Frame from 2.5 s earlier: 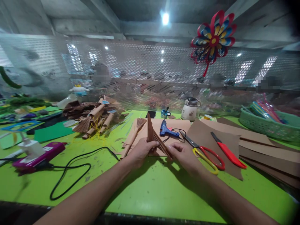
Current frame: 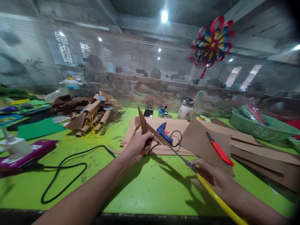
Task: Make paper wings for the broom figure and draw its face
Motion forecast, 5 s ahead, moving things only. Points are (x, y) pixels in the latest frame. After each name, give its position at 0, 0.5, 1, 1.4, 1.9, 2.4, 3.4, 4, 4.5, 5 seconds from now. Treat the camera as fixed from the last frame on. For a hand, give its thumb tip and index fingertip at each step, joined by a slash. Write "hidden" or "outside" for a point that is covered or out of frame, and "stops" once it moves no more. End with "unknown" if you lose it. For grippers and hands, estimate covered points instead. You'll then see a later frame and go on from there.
pleated brown paper: (147, 127) (148, 127) (148, 127) (148, 127) (148, 128) (149, 129) (150, 130) (151, 129) stops
scissors with yellow and red handles: (196, 173) (193, 170) (193, 171) (192, 171) (193, 172) (192, 172) (190, 170) (189, 169) (187, 168) (187, 168)
left hand: (155, 135)/(153, 137) (156, 136)/(153, 139) (156, 136)/(153, 139) (156, 137)/(153, 139) (156, 138)/(154, 140) (157, 138)/(153, 140) (159, 140)/(156, 142) (160, 140)/(157, 142) (161, 142)/(160, 144) (161, 142)/(158, 145)
right hand: (193, 180)/(190, 174) (190, 179)/(188, 175) (189, 178)/(188, 174) (189, 177)/(188, 173) (189, 180)/(188, 169) (188, 179)/(188, 171) (185, 178)/(185, 169) (185, 177)/(184, 166) (183, 175)/(181, 163) (183, 174)/(181, 164)

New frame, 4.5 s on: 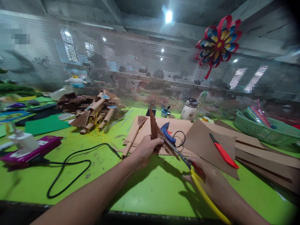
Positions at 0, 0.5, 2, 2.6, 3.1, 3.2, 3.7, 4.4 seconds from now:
pleated brown paper: (156, 130) (156, 130) (159, 133) stops
scissors with yellow and red handles: (192, 169) (192, 169) (187, 166) (185, 164) (185, 162) (185, 163) (184, 163) (188, 161)
left hand: (165, 142)/(163, 143) (165, 142)/(162, 144) (168, 146)/(165, 148) (170, 148)/(165, 149) unknown
right hand: (187, 175)/(184, 164) (187, 175)/(185, 164) (183, 170)/(179, 157) (180, 168)/(178, 156) (179, 167)/(178, 156) (179, 167)/(177, 155) (179, 166)/(177, 154) (181, 164)/(180, 154)

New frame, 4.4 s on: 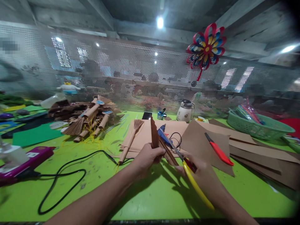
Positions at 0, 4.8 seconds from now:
scissors with yellow and red handles: (185, 162) (209, 155)
right hand: (178, 166)/(177, 155) (170, 188)/(166, 182)

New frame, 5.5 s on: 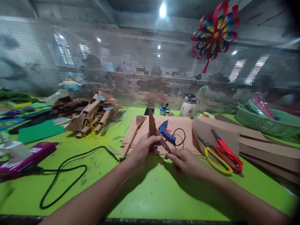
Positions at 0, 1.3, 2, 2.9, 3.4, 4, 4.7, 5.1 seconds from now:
pleated brown paper: (154, 130) (154, 131) (165, 140) (173, 134) (175, 136) stops
left hand: (162, 138)/(161, 141) (166, 140)/(164, 149) (176, 151)/(176, 156) (174, 147)/(174, 153) (175, 148)/(177, 155) (174, 146)/(176, 156) (175, 148)/(174, 154) (173, 145)/(174, 149)
right hand: (167, 155)/(169, 166) (186, 137)/(185, 139) (175, 144)/(175, 147) (174, 148)/(174, 151) (171, 148)/(176, 152) (173, 147)/(172, 149) (178, 140)/(177, 142) (178, 140)/(176, 143)

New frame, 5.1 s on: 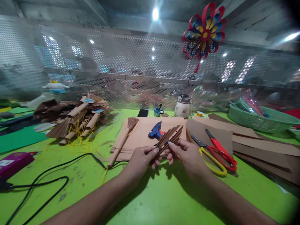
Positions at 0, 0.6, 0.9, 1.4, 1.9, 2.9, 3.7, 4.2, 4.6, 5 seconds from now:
left hand: (164, 149)/(166, 153) (164, 149)/(166, 151) (162, 147)/(166, 155) (161, 148)/(164, 148) (161, 148)/(164, 160) (163, 151)/(167, 148) (164, 151)/(163, 147) (164, 151)/(164, 146) stops
right hand: (169, 143)/(167, 146) (170, 143)/(168, 147) (170, 143)/(168, 146) (169, 145)/(167, 148) (169, 144)/(167, 146) (171, 142)/(169, 143) (173, 140)/(168, 142) stops

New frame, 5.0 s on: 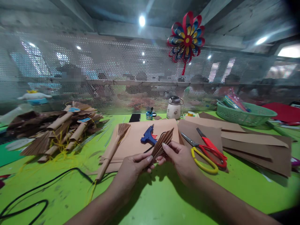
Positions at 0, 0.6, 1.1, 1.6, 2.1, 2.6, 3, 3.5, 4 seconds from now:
pleated brown paper: (162, 143) (163, 145) (162, 144) (169, 146) (171, 147) (170, 145) (169, 144) (165, 145) (153, 156)
left hand: (156, 158)/(157, 153) (157, 159)/(159, 157) (156, 159)/(157, 156) (157, 164)/(160, 163) (156, 160)/(163, 166) (160, 164)/(162, 169) (157, 162)/(158, 169) (154, 160)/(155, 167) (148, 165)/(152, 167)
right hand: (163, 144)/(158, 147) (162, 144)/(161, 151) (161, 147)/(158, 150) (158, 165)/(154, 159) (157, 163)/(159, 165) (157, 160)/(159, 159) (157, 158)/(158, 160) (155, 159)/(158, 167) (160, 161)/(154, 163)

